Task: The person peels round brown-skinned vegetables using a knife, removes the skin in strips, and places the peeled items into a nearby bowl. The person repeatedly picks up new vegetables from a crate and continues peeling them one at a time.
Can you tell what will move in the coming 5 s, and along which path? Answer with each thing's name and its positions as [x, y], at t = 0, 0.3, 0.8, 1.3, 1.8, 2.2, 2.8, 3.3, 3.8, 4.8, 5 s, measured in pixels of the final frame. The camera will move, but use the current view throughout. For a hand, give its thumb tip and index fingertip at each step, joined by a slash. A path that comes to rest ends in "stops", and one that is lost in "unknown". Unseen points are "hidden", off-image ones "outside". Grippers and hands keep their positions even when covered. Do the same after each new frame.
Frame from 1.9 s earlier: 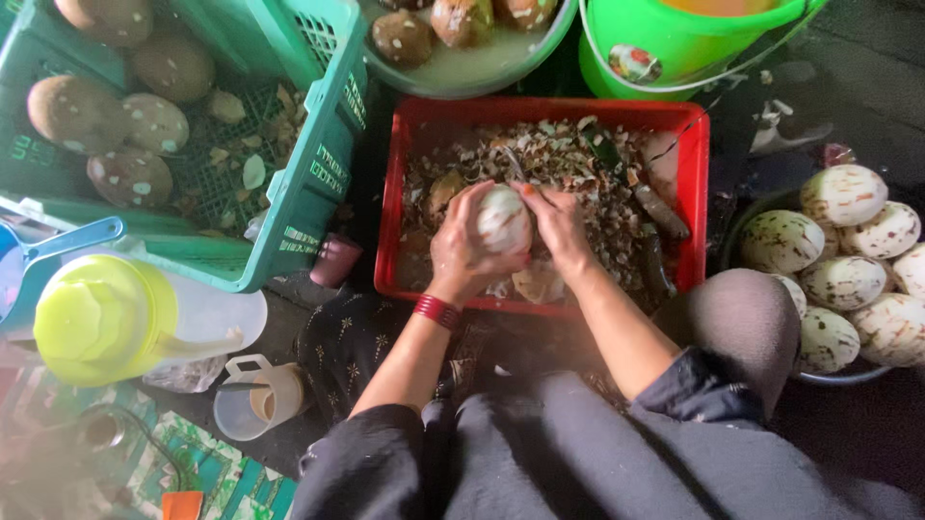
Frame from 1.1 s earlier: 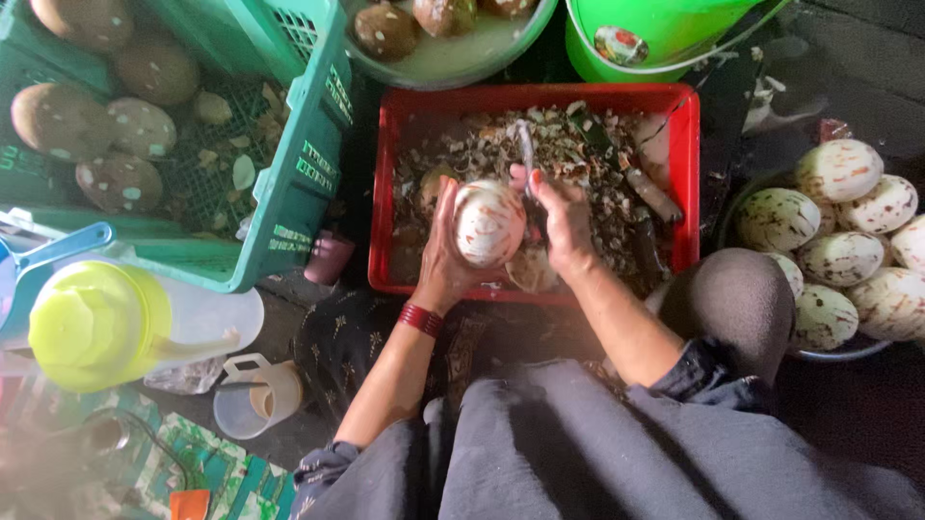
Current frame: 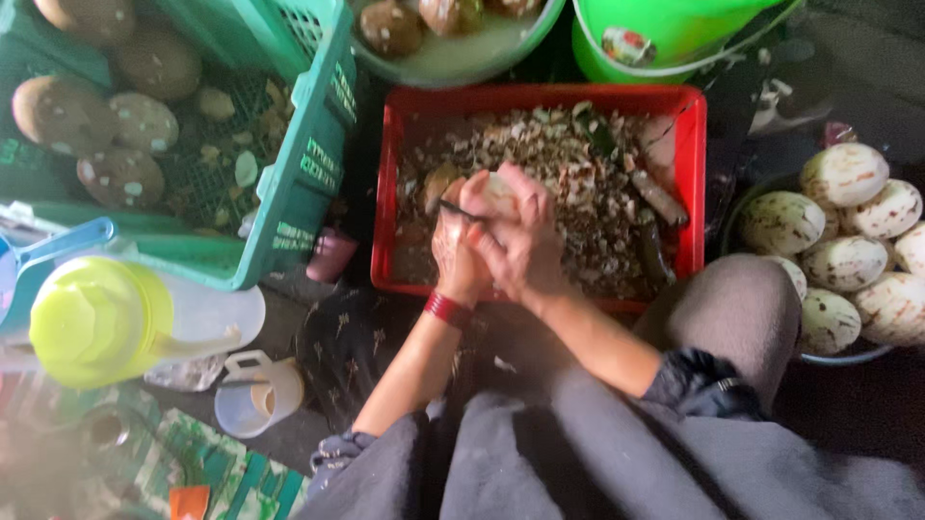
white peeled coconut with brown flecks: [491, 202] [493, 210] [496, 225] [495, 220] [499, 234] [560, 153] [446, 31] [413, 15] [448, 29] [420, 5] [423, 24]
dark-handled peeling knife: [465, 214] [525, 187] [589, 156] [576, 181] stops
large reddish-brown coconut: hidden hidden hidden hidden hidden hidden outside outside outside [527, 6] [517, 166]
left hand: [512, 220]/[487, 169] [512, 224]/[481, 172] [535, 265]/[477, 188] [531, 249]/[442, 184] [460, 235]/[471, 202] [467, 204]/[449, 166] [438, 167]/[429, 152] [472, 76]/[450, 45] [500, 89]/[460, 25] [485, 60]/outside [479, 68]/[416, 11]
right hand: [488, 221]/[492, 203] [510, 194]/[506, 182] [575, 163]/[580, 128] [541, 193]/[517, 166] [504, 235]/[490, 188] [626, 120]/[563, 117] [454, 33]/outside [486, 39]/[493, 29] outside outside [532, 184]/[538, 118]

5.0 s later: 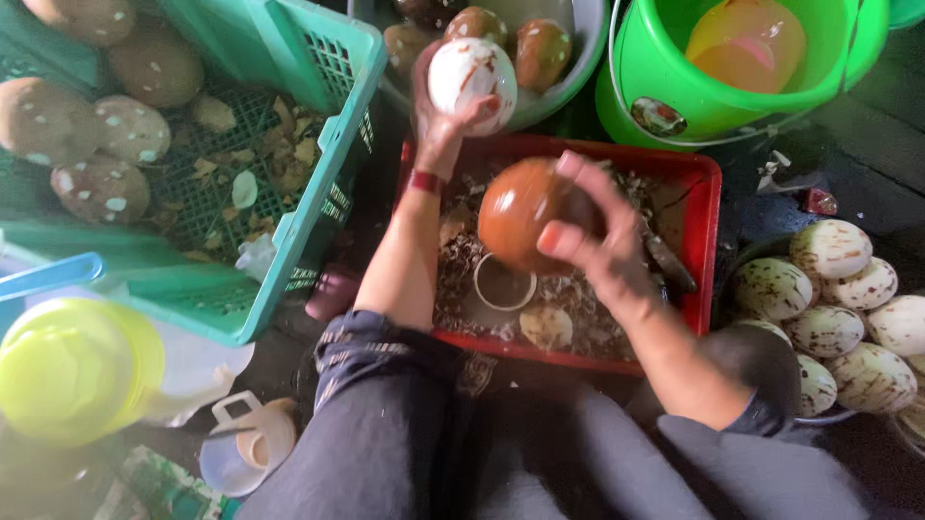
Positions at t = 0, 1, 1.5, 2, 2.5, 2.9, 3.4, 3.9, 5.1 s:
white peeled coconut with brown flecks: [471, 84] [850, 282] [840, 291] [869, 303] stops
dark-handled peeling knife: [596, 240] [596, 240] [596, 240] [596, 240] [594, 234] [567, 252] [543, 230] [549, 234] [551, 224]
large reddish-brown coconut: [535, 215] [484, 256] [471, 255] [485, 247] [500, 247] [508, 244] [509, 245] [511, 253] [507, 241]
left hand: [498, 104]/[439, 38] [524, 259]/[512, 185] [498, 253]/[477, 203] [509, 292]/[444, 195] [512, 292]/[477, 208] [535, 289]/[482, 205] [536, 293]/[486, 206] [531, 298]/[492, 218] [530, 287]/[492, 211]
right hand: [554, 242]/[562, 171] [900, 281]/[822, 226] [819, 280]/[865, 263] [680, 200]/[685, 177] [592, 217]/[590, 191] [558, 232]/[542, 202] [528, 210]/[510, 203] [520, 219]/[509, 219] [524, 215]/[520, 185]

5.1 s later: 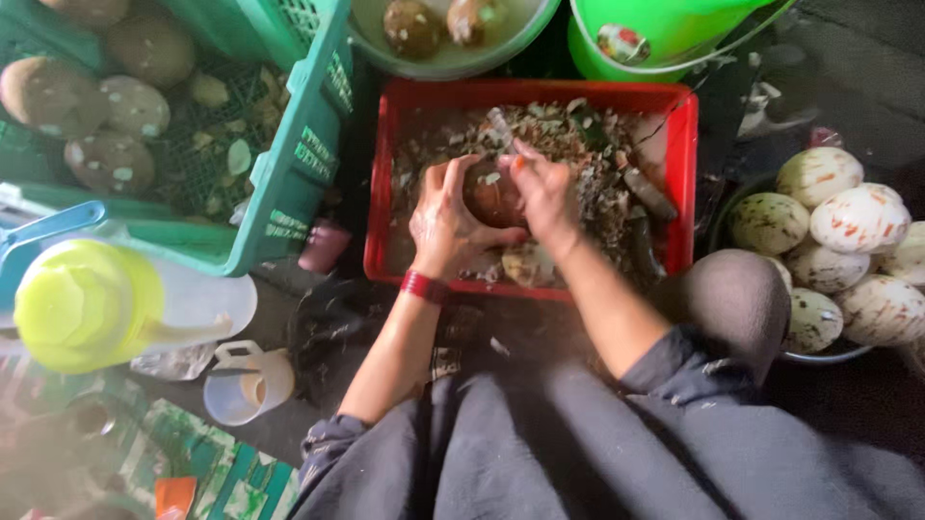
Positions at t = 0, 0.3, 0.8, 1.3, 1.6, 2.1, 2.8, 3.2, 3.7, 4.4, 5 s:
dark-handled peeling knife: [506, 140] [471, 203] [503, 148] [507, 166] [500, 153] [505, 151] [474, 173] [517, 160] [501, 153] [478, 191] [509, 155]
large reddish-brown coconut: [491, 195] [481, 207] [498, 209] [501, 214] [500, 214] [486, 196] [476, 208] [497, 201] [494, 203] [479, 204] [501, 203]
left hand: [515, 237]/[472, 164] [514, 230]/[480, 164] [518, 256]/[485, 172] [516, 261]/[491, 172] [520, 259]/[486, 168] [519, 235]/[475, 162] [511, 228]/[478, 158] [519, 240]/[481, 161] [513, 240]/[479, 162] [512, 222]/[482, 152] [521, 246]/[488, 165]
right hand: [505, 167]/[500, 138] [503, 205]/[500, 192] [509, 174]/[499, 188] [504, 183]/[505, 201] [515, 181]/[501, 192] [505, 161]/[501, 157] [490, 190]/[489, 178] [524, 166]/[510, 172] [498, 159]/[494, 174] [499, 194]/[499, 186] [510, 166]/[499, 173]

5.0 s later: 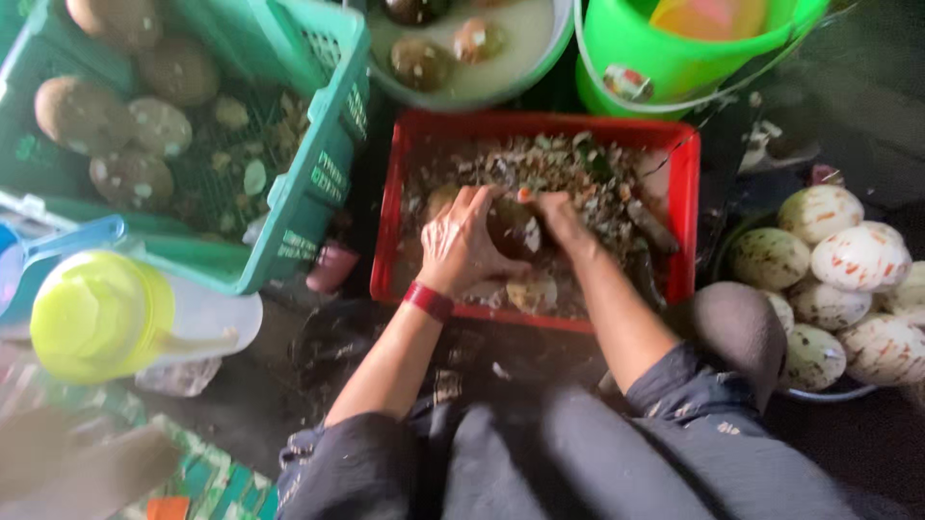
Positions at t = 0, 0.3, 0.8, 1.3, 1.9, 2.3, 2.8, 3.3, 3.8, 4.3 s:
dark-handled peeling knife: [517, 183] [492, 194] [475, 221] [513, 197] [523, 194] [487, 199] [507, 165] [512, 176] [510, 176] [518, 183]
large reddish-brown coconut: [509, 228] [493, 231] [485, 234] [500, 228] [516, 234] [496, 221] [503, 227] [505, 229] [517, 235] [513, 237]
left hand: [527, 272]/[497, 191] [526, 252]/[499, 190] [515, 237]/[476, 189] [523, 263]/[495, 192] [526, 280]/[506, 192] [516, 249]/[491, 190] [514, 265]/[496, 194] [523, 268]/[495, 196] [528, 279]/[500, 198] [518, 279]/[506, 197]
right hand: [518, 193]/[507, 199] [506, 210]/[503, 198] [503, 223]/[506, 197] [515, 209]/[510, 205] [522, 199]/[513, 201] [503, 217]/[502, 201] [515, 193]/[504, 196] [520, 190]/[508, 197] [514, 187]/[503, 182] [525, 192]/[520, 202]

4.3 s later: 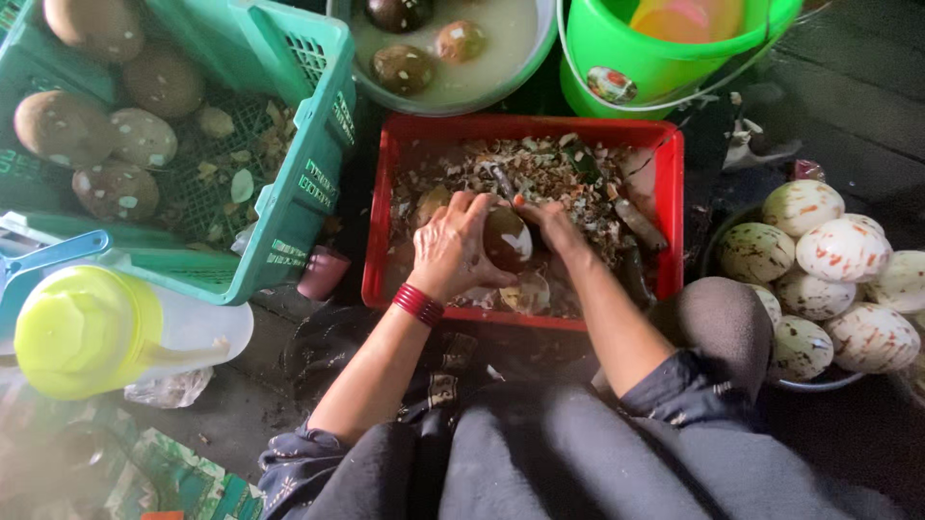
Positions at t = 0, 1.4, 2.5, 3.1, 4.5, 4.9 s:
dark-handled peeling knife: [506, 185] [463, 233] hidden hidden [505, 185] [498, 180]
large reddish-brown coconut: [503, 238] [473, 240] [503, 242] [496, 236] [485, 233] [492, 231]
left hand: [509, 280]/[494, 199] [511, 260]/[479, 189] [519, 282]/[498, 198] [513, 272]/[477, 201] [509, 270]/[465, 195] [517, 269]/[477, 198]
right hand: [513, 193]/[509, 203] [493, 248]/[496, 226] [511, 193]/[498, 201] [506, 192]/[496, 208] [510, 191]/[498, 188] [501, 192]/[489, 200]

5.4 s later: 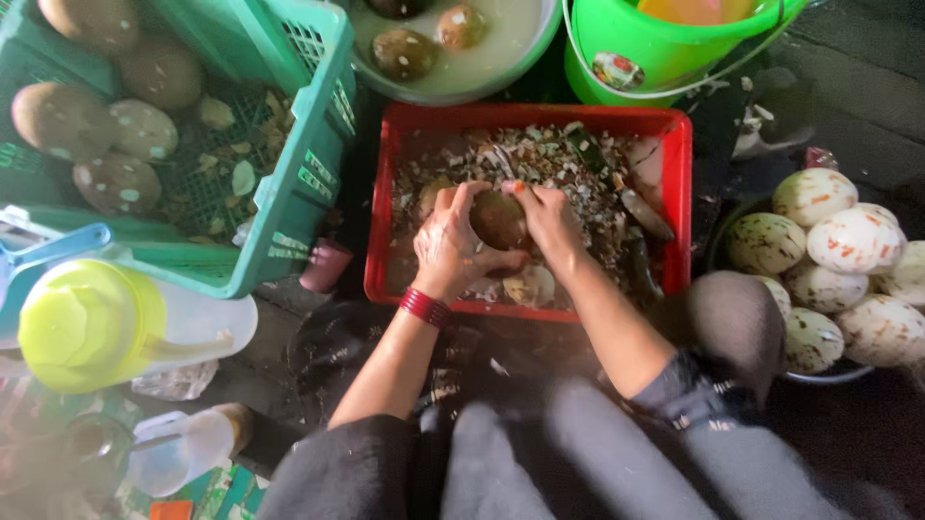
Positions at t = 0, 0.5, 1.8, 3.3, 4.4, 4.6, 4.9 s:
dark-handled peeling knife: [507, 169] [515, 185] [464, 210] [507, 176] [467, 201] [483, 193] [512, 180]
large reddish-brown coconut: [497, 221] [498, 224] [475, 225] [498, 227] [481, 222] [504, 233] [489, 217]
left hand: [520, 257]/[485, 186] [524, 263]/[488, 185] [506, 243]/[471, 180] [511, 269]/[491, 186] [517, 251]/[503, 184] [513, 277]/[503, 193] [515, 260]/[478, 180]
right hand: [513, 180]/[504, 185] [520, 184]/[507, 188] [488, 216]/[488, 192] [492, 205]/[494, 189] [496, 220]/[498, 209] [509, 194]/[511, 194] [518, 196]/[511, 183]

